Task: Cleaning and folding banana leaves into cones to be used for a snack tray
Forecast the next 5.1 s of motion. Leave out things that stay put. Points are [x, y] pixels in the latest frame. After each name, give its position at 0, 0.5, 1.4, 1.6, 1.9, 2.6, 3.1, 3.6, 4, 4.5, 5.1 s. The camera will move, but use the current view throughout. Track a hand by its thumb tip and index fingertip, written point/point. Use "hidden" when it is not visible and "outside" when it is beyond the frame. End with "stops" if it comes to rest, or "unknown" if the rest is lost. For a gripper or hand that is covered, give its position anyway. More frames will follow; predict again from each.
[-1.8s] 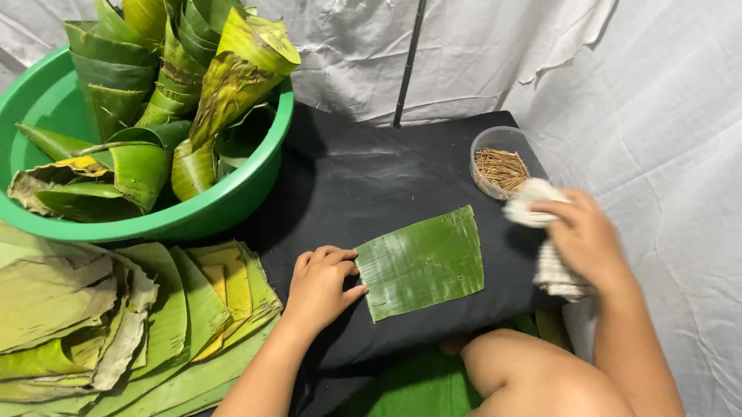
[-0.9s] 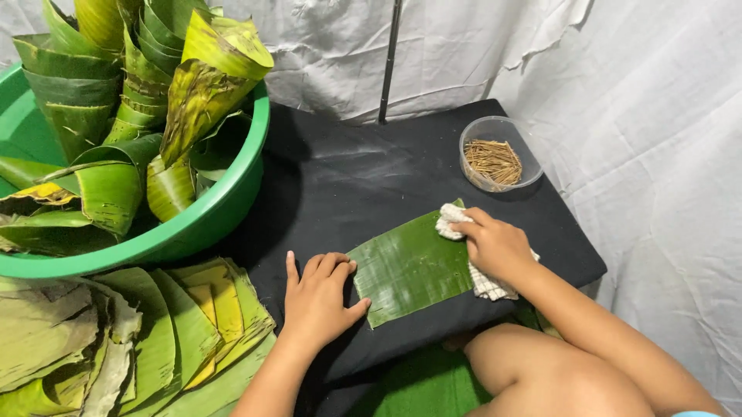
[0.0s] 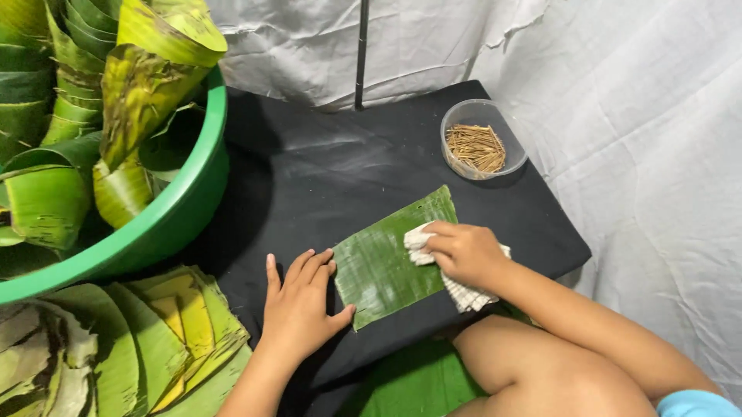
white checkered cloth: [457, 269] [425, 285] [500, 269] [436, 307] [422, 306] [468, 263] [443, 242] [344, 270] [417, 262] [350, 292] [431, 265]
left hand: [350, 308]/[328, 266] [355, 317]/[328, 264] [351, 320]/[331, 268] [346, 312]/[331, 269] [344, 314]/[331, 270] [388, 284]/[379, 229] [450, 237]/[437, 210] [351, 264]/[353, 255] [435, 255]/[436, 251] [366, 284]/[373, 269] [444, 258]/[445, 254]
right hand: [437, 249]/[429, 250] [407, 275]/[396, 270] [463, 250]/[459, 253] [412, 306]/[393, 303] [402, 305]/[390, 310] [447, 224]/[436, 209] [464, 219]/[439, 202] [459, 217]/[438, 209] [458, 216]/[434, 208] [441, 220]/[435, 210] [444, 221]/[437, 214]

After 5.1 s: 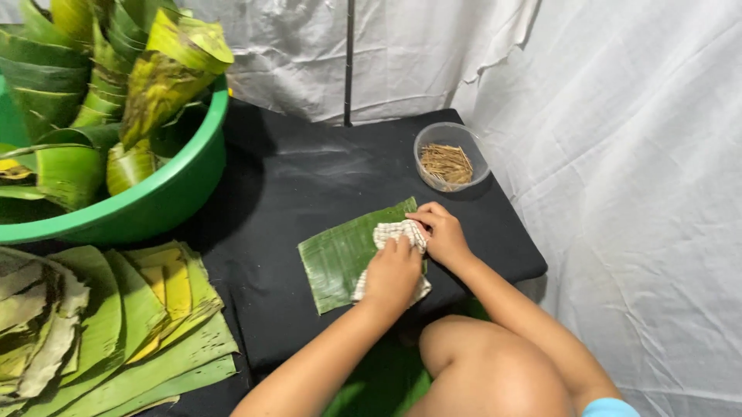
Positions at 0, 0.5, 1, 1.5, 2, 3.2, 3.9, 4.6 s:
green rectangular banana leaf piece: [354, 255] [354, 255] [354, 255] [354, 255] [354, 255] [355, 258] [328, 285] [335, 265]
white checkered cloth: [394, 257] [307, 305] [401, 288] [358, 314] [377, 282] [464, 238] stops
left hand: [410, 255]/[411, 252] [306, 303]/[311, 295] [411, 284]/[415, 281] [322, 282]/[325, 258] [319, 290]/[318, 264] [325, 277]/[306, 233] [308, 281]/[330, 249] [319, 261]/[336, 250]
right hand: [415, 225]/[408, 218] [419, 229]/[413, 224] [420, 230]/[413, 224] [375, 256]/[359, 239] [377, 288]/[347, 241] [396, 231]/[384, 194] [375, 212]/[367, 242] [365, 256]/[355, 244]

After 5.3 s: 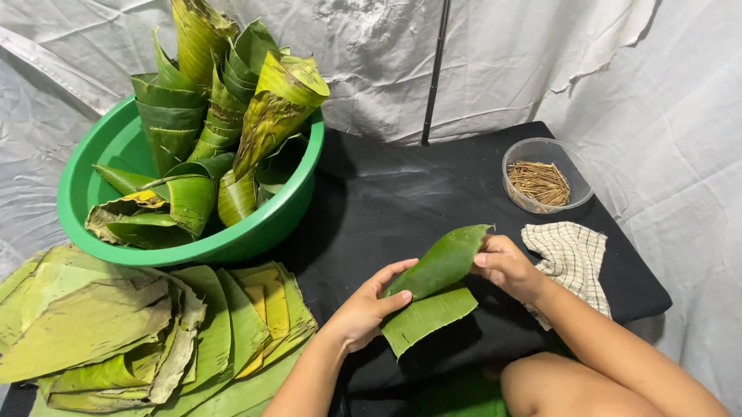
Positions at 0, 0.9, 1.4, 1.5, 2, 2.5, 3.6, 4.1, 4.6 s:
green rectangular banana leaf piece: [434, 285] [438, 291] [435, 300] [435, 292] [444, 270] [440, 273] [420, 271] [413, 275] [400, 269]
left hand: [409, 299]/[418, 265] [415, 311]/[419, 271] [419, 319]/[421, 276] [417, 313]/[419, 272] [399, 280]/[407, 262] [396, 298]/[404, 271] [397, 285]/[395, 275] [406, 309]/[395, 270] [430, 322]/[397, 253]
right hand: [479, 261]/[456, 250] [465, 272]/[450, 260] [442, 285]/[440, 274] [443, 272]/[477, 286] [465, 283]/[455, 268] [472, 281]/[463, 264] [442, 278]/[434, 232] [424, 301]/[426, 294] [415, 304]/[419, 274]

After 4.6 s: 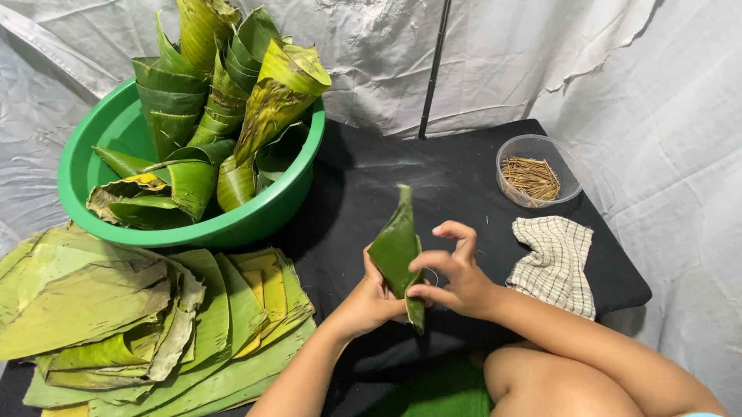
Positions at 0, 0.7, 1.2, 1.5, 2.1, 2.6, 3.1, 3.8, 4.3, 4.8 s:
green rectangular banana leaf piece: [398, 255] [377, 243] [378, 268] [376, 264] [381, 261] [438, 204] [461, 204] [456, 206] stops
left hand: [425, 309]/[394, 243] [390, 253]/[385, 253] [392, 264]/[399, 267] [404, 268]/[397, 263] [386, 267]/[383, 263] [465, 216]/[447, 207] [491, 209]/[478, 211] [483, 210]/[473, 213] stops
right hand: [410, 292]/[415, 263] [415, 266]/[398, 245] [416, 269]/[406, 269] [410, 286]/[405, 285] [443, 294]/[434, 286] [551, 177]/[547, 166] [520, 198]/[521, 196] [516, 195]/[514, 195] [516, 183]/[519, 182] [507, 191]/[496, 182]

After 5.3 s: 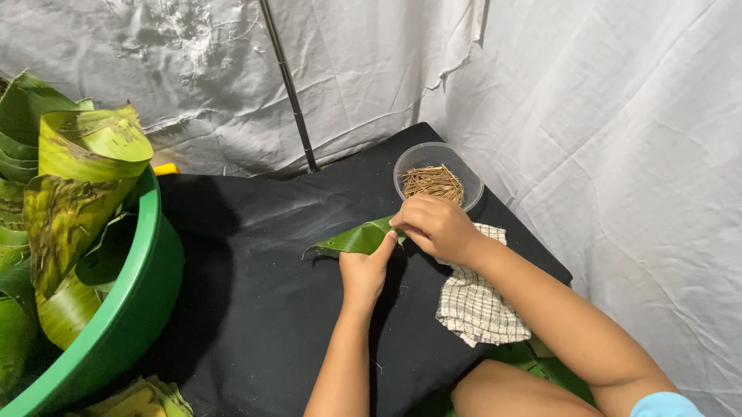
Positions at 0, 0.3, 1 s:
left hand: [394, 236]/[385, 233] [394, 237]/[385, 235] [411, 244]/[393, 236]

